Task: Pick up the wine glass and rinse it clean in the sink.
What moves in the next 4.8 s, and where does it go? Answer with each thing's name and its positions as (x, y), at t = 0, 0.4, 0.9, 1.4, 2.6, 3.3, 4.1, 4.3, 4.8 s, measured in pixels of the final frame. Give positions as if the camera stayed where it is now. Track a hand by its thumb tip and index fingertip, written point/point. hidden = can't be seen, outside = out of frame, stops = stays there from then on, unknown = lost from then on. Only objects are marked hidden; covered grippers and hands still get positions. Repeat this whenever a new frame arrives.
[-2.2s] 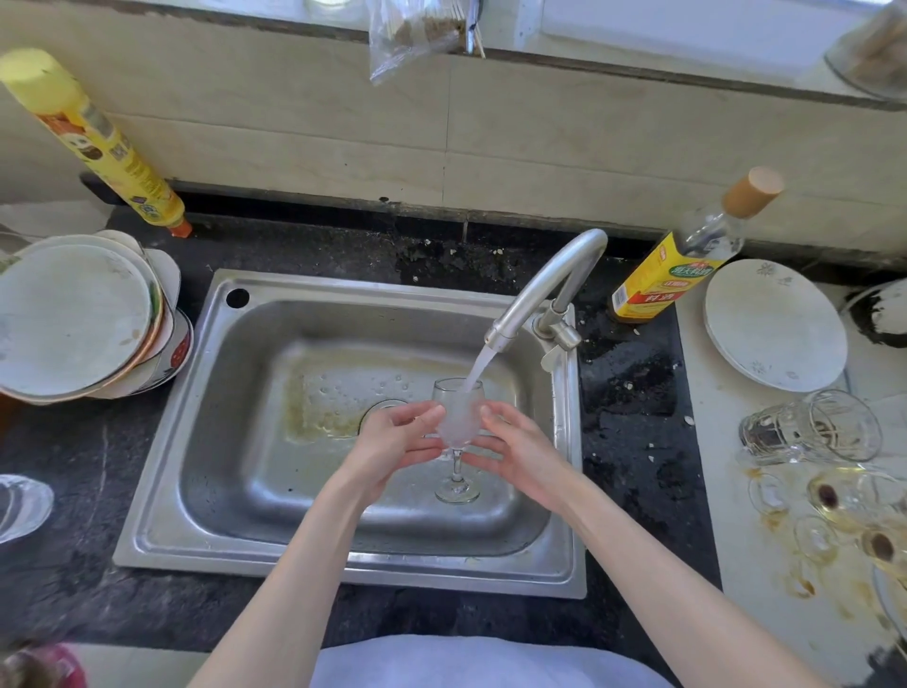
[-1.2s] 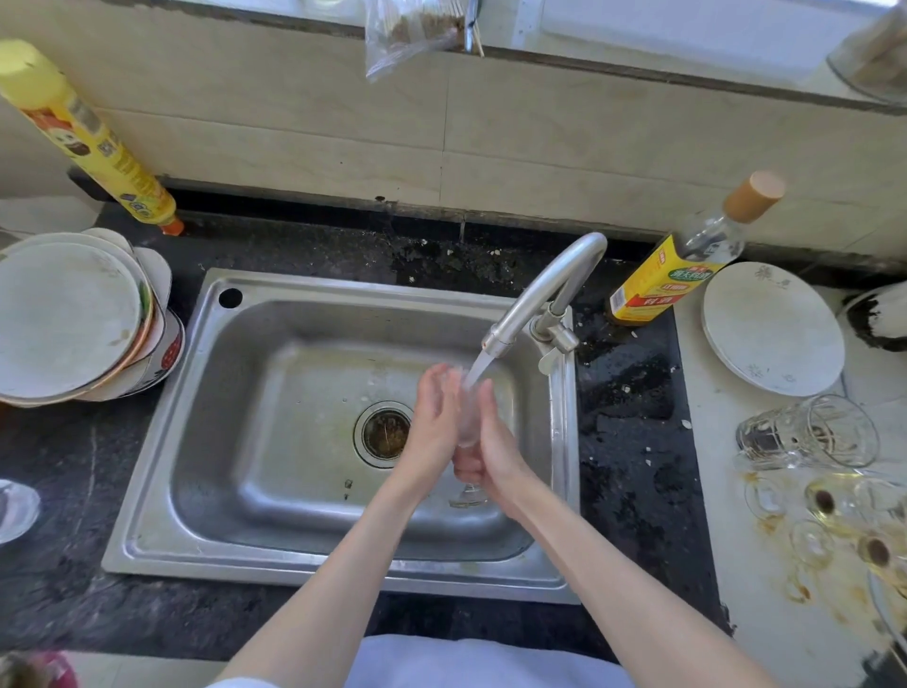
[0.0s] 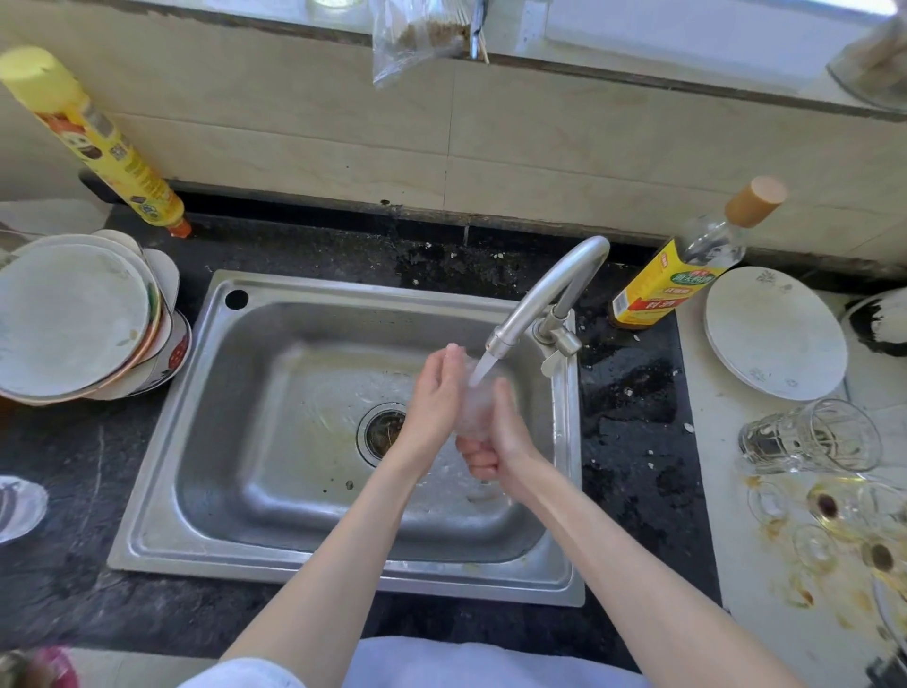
clear wine glass: (476, 417) (472, 414) (494, 413) (491, 408) (477, 412) (474, 410) (473, 430) (485, 440) (482, 424)
left hand: (461, 344)/(473, 351) (460, 375)/(460, 379) (478, 425)/(474, 424) (472, 427)/(471, 424) (472, 437)/(465, 425) (466, 436)/(454, 423) (467, 469)/(496, 470) (464, 460)/(474, 459) (472, 415)/(455, 421)
right hand: (494, 371)/(452, 424) (478, 364)/(449, 382) (511, 350)/(456, 394) (497, 355)/(459, 391) (481, 376)/(463, 389) (468, 376)/(456, 390) (468, 371)/(445, 415) (475, 374)/(449, 434) (496, 358)/(449, 429)

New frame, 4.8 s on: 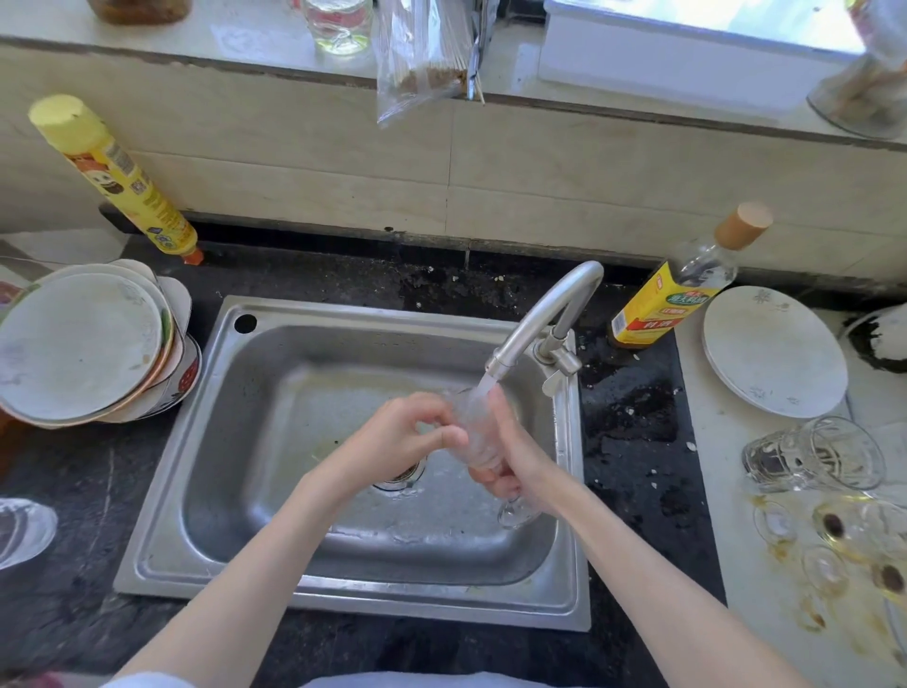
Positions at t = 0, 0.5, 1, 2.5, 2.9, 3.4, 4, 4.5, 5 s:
clear wine glass: (483, 444) (466, 400) (450, 404) (469, 419) (481, 421) (471, 428) (468, 419) (477, 405) (496, 429)
metal faucet handle: (556, 379) (556, 379) (556, 379) (556, 379) (556, 379) (556, 379) (563, 376) (576, 377) (576, 377)
left hand: (473, 435)/(457, 441) (473, 353)/(474, 364) (424, 357)/(451, 383) (501, 427)/(472, 384) (508, 442)/(490, 384) (501, 447)/(480, 398) (501, 436)/(471, 387) (510, 429)/(485, 382) (530, 461)/(501, 397)
right hand: (496, 379)/(451, 448) (471, 416)/(467, 445) (484, 394)/(463, 397) (504, 443)/(475, 452) (514, 437)/(484, 447) (546, 400)/(538, 399) (562, 395)/(542, 383) (560, 404)/(539, 409) (489, 443)/(490, 437)

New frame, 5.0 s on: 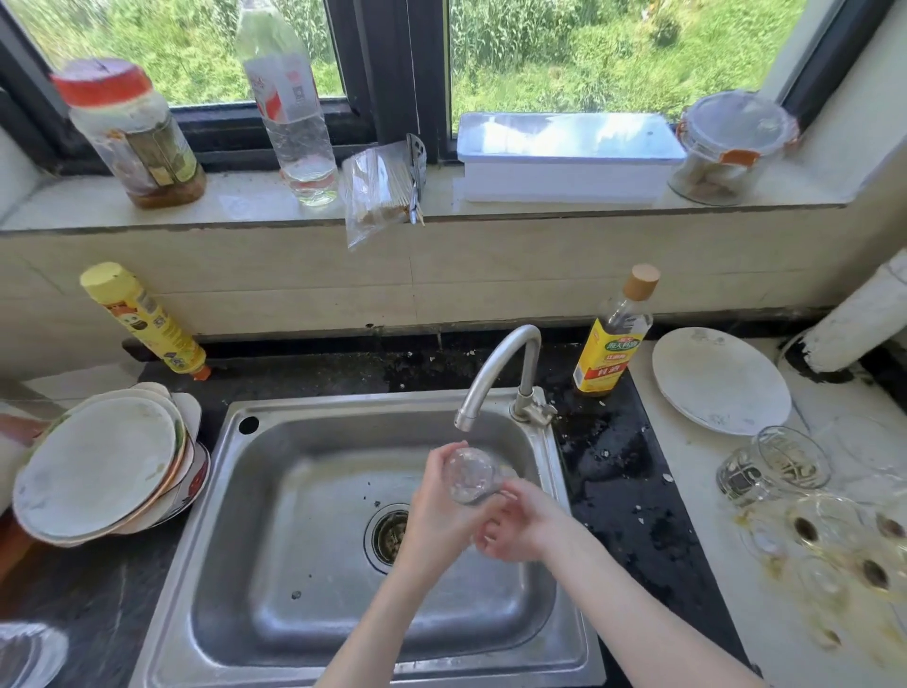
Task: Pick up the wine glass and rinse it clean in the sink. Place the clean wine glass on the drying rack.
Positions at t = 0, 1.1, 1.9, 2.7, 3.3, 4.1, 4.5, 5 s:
clear wine glass: (473, 478) (556, 534) hidden hidden hidden hidden hidden hidden
left hand: (506, 501)/(472, 447) (497, 574)/(498, 504) unknown
right hand: (471, 493)/(472, 488) (563, 530)/(570, 529) unknown

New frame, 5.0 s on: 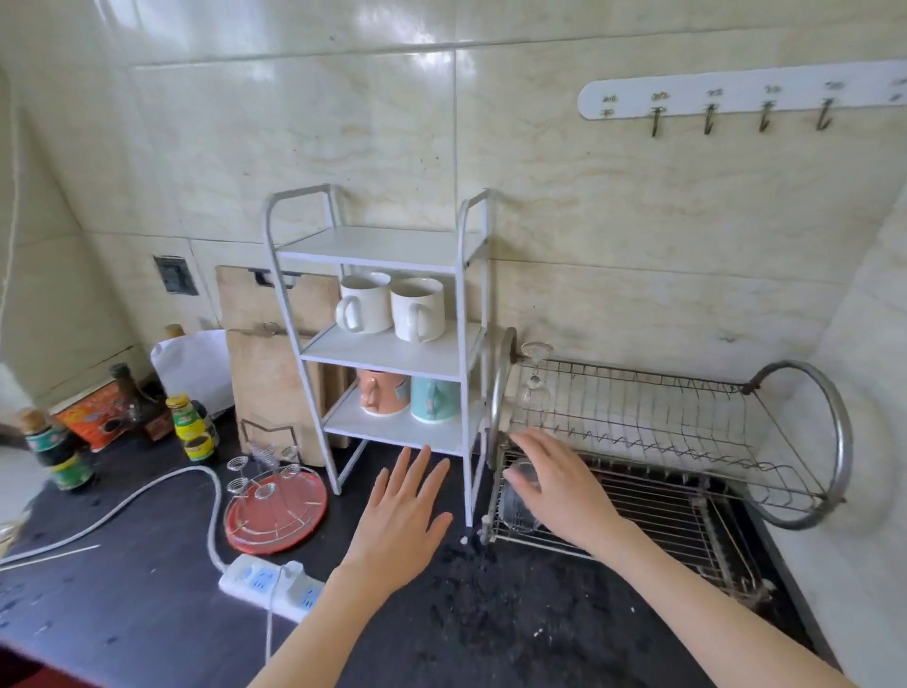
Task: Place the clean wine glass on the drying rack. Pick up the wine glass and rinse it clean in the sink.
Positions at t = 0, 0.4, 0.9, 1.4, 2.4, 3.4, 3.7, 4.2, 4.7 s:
left hand: (449, 503)/(444, 452) outside outside outside outside outside outside outside outside
right hand: (504, 463)/(509, 421) outside outside outside outside outside outside outside outside

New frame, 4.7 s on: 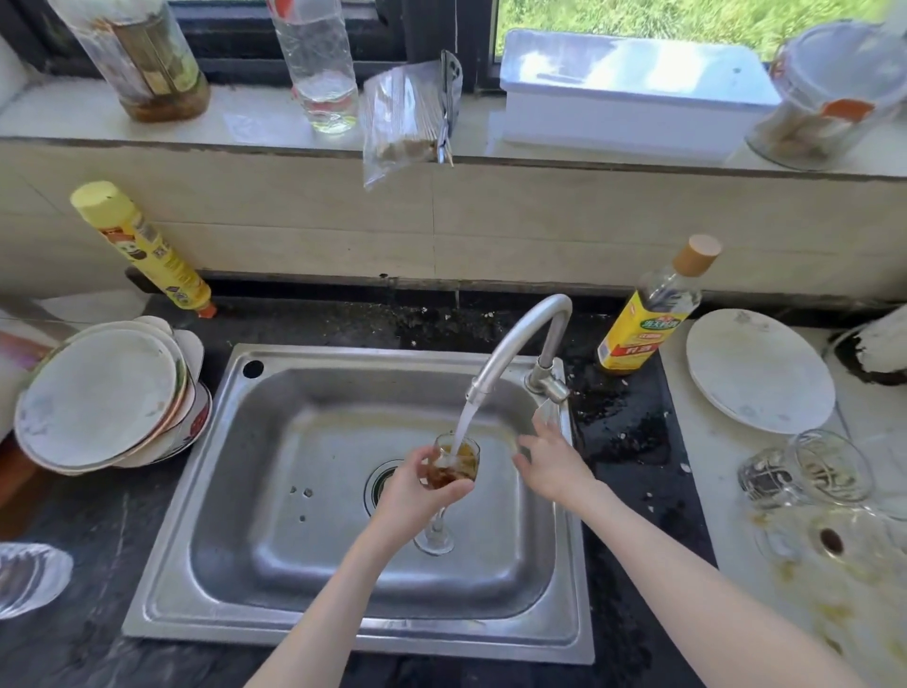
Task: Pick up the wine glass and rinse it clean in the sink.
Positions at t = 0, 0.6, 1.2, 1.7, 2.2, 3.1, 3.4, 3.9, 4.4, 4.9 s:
clear wine glass: (449, 475) (459, 504) (460, 465) (463, 509) (462, 480) (469, 456) (462, 450) (476, 459) (484, 454) (479, 447)
left hand: (475, 486)/(442, 453) (467, 486)/(465, 499) (479, 474)/(466, 440) (471, 484)/(471, 514) (477, 469)/(469, 461) (450, 420)/(461, 413) (433, 412)/(449, 403) (460, 412)/(460, 403) (483, 430)/(483, 429) (463, 470)/(465, 466)
right hand: (514, 446)/(517, 441) (473, 485)/(470, 484) (478, 473)/(473, 443) (467, 489)/(472, 493) (472, 474)/(476, 453) (492, 409)/(439, 464) (484, 405)/(437, 428) (496, 402)/(442, 455) (503, 403)/(466, 475) (486, 404)/(447, 445)

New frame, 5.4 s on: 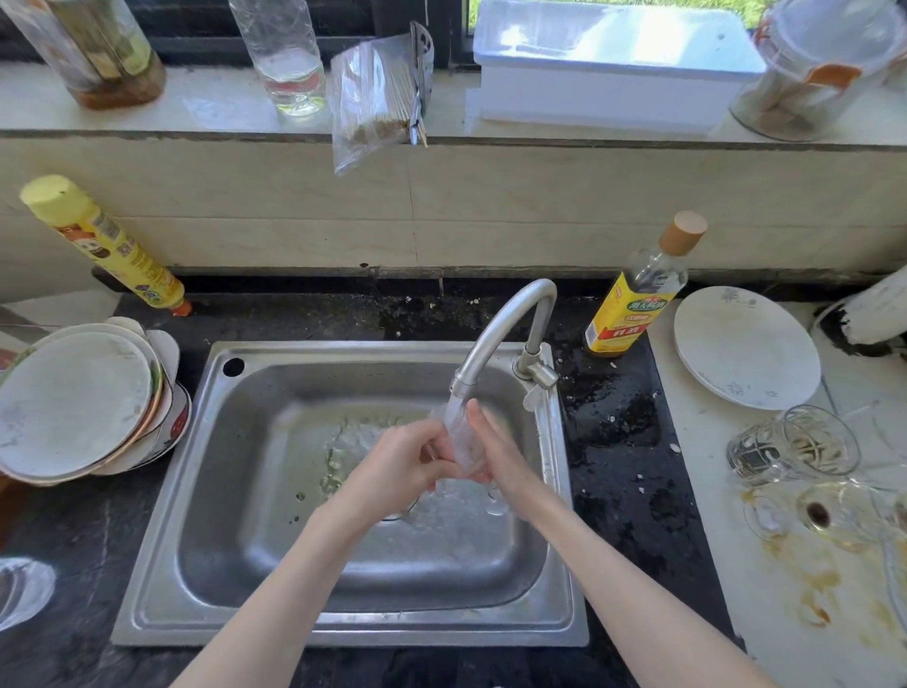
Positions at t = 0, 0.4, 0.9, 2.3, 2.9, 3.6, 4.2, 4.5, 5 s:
clear wine glass: (465, 444) (462, 442) (472, 463) (468, 456) (469, 454) (465, 442) (455, 450) (431, 421) (407, 413)
left hand: (456, 470)/(451, 468) (469, 467)/(457, 466) (466, 486)/(463, 477) (458, 488)/(455, 472) (455, 484)/(452, 480) (457, 450)/(444, 451) (431, 387)/(465, 422) (391, 377)/(422, 401) (385, 370)/(392, 393)
right hand: (466, 399)/(435, 427) (459, 395)/(445, 445) (454, 409)/(432, 431) (475, 394)/(439, 448) (473, 391)/(437, 468) (463, 399)/(435, 428) (466, 409)/(432, 452) (441, 446)/(439, 454) (447, 401)/(432, 415)

